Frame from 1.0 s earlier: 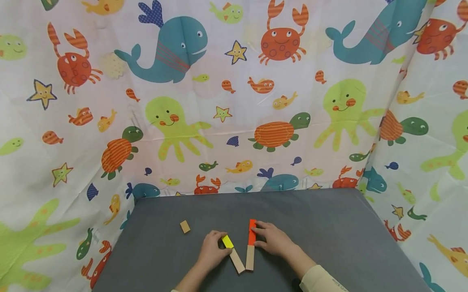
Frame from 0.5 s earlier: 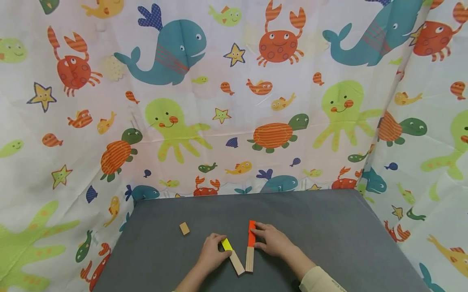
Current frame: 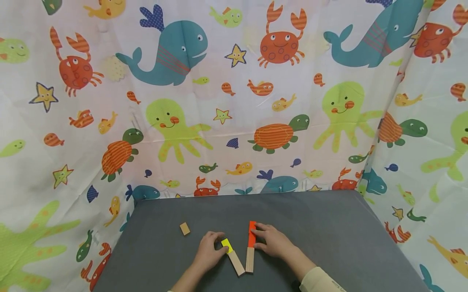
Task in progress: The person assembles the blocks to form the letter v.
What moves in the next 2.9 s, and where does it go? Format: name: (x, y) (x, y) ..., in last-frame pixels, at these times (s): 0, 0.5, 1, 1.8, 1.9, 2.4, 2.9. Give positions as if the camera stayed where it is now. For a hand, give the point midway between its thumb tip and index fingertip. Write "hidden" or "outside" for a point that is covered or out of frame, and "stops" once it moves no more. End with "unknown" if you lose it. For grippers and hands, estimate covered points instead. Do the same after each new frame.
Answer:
small plain wooden block: (185, 229) (185, 229) (186, 230) (188, 231) (188, 231) (199, 228) (215, 228)
left hand: (229, 240) (215, 233) (197, 226) (191, 228) (191, 228) (203, 225) (219, 225)

